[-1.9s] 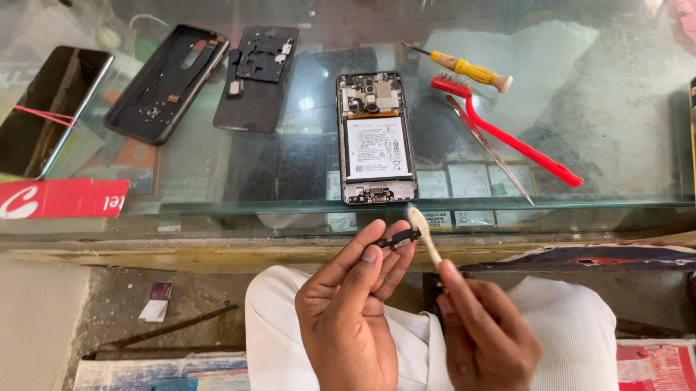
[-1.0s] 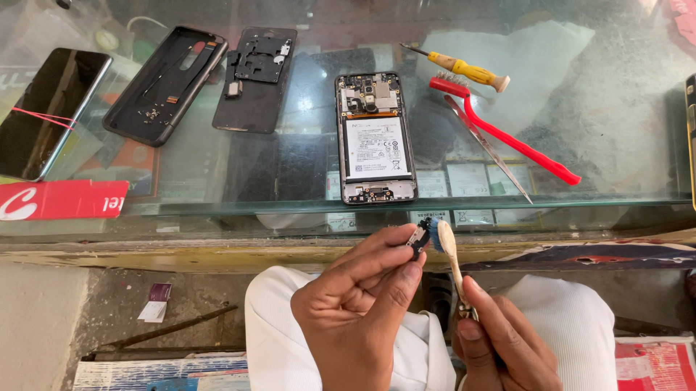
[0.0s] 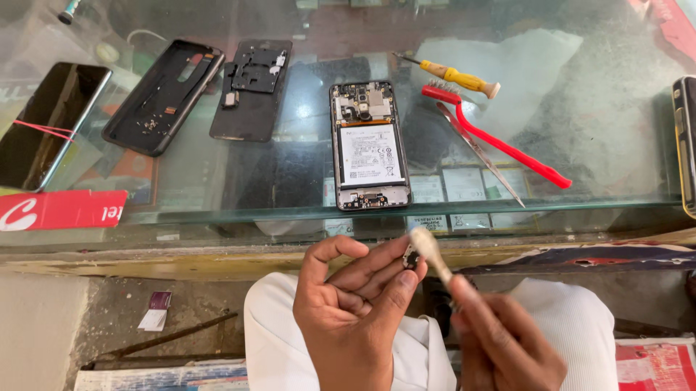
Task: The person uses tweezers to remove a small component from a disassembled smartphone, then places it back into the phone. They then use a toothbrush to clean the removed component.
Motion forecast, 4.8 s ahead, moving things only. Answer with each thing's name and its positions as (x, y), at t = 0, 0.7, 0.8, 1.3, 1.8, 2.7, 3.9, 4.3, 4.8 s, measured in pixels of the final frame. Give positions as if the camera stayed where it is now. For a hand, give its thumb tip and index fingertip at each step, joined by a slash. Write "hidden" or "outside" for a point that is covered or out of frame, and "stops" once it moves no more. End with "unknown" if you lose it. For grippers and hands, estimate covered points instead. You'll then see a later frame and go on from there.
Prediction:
cream toothbrush with blue bristles: (442, 268) (427, 274) (427, 272) (429, 271) (422, 272) (420, 289) (463, 278) (435, 300) (426, 299)
small black phone component: (411, 255) (392, 242) (393, 242) (399, 243) (394, 237) (383, 240) (389, 260) (386, 256) (378, 250)
left hand: (406, 270)/(367, 249) (393, 265)/(384, 222) (389, 260)/(383, 220) (398, 257)/(393, 216) (395, 249)/(388, 208) (385, 261)/(382, 217) (383, 273)/(376, 233) (384, 270)/(377, 235) (375, 266)/(370, 228)
right hand: (453, 316)/(456, 285) (445, 317)/(451, 285) (442, 315)/(449, 283) (449, 322)/(454, 284) (442, 311)/(444, 277) (441, 336)/(444, 300) (474, 335)/(479, 296) (455, 346)/(459, 309) (445, 347)/(447, 307)

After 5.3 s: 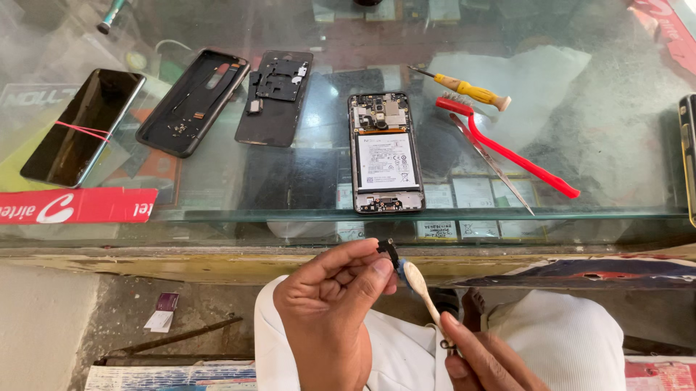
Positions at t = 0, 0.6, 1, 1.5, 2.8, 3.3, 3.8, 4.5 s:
cream toothbrush with blue bristles: (431, 307) (430, 308) (435, 304) (431, 303) (429, 302) (430, 305) (422, 318) (432, 302)
small black phone component: (389, 253) (392, 255) (407, 277) (401, 275) (401, 280) (399, 276) (385, 260) (404, 277)
left hand: (382, 266)/(376, 244) (383, 269)/(377, 247) (393, 277)/(386, 255) (390, 279)/(383, 257) (384, 280)/(380, 259) (385, 278)/(379, 257) (376, 273)/(370, 253) (389, 279)/(383, 258)
right hand: (448, 346)/(451, 312) (452, 349)/(452, 317) (455, 349)/(455, 318) (450, 353)/(453, 320) (451, 360)/(451, 323) (451, 356)/(451, 321) (440, 355)/(442, 323) (450, 355)/(451, 319)

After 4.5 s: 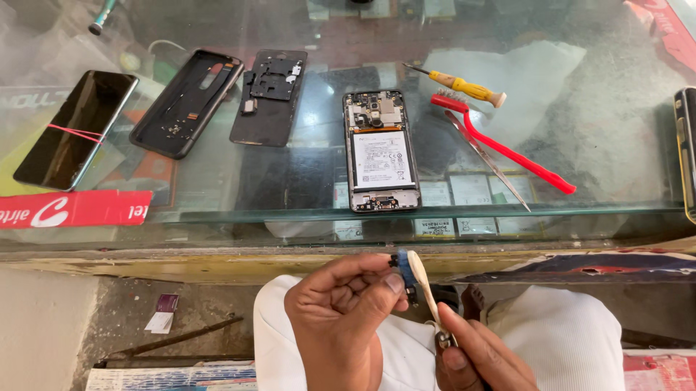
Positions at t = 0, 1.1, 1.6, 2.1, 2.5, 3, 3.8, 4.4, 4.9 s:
cream toothbrush with blue bristles: (431, 300) (421, 312) (424, 298) (464, 308) (452, 316) (437, 308) (426, 313) (429, 301) (421, 319)
small black phone component: (402, 276) (382, 255) (398, 272) (398, 265) (399, 259) (400, 256) (394, 261) (410, 288) (391, 273)
left hand: (388, 278)/(381, 257) (372, 268)/(366, 248) (382, 275)/(376, 256) (379, 275)/(376, 252) (398, 285)/(393, 274) (397, 280)/(384, 241) (397, 286)/(388, 256) (401, 300)/(396, 272) (393, 295)/(381, 258)
right hand: (450, 352)/(449, 316) (436, 346)/(439, 313) (440, 349)/(445, 315) (481, 352)/(481, 320) (470, 357)/(471, 326) (454, 344)/(454, 316) (434, 343)/(441, 313) (441, 347)/(446, 316) (428, 351)/(436, 315)

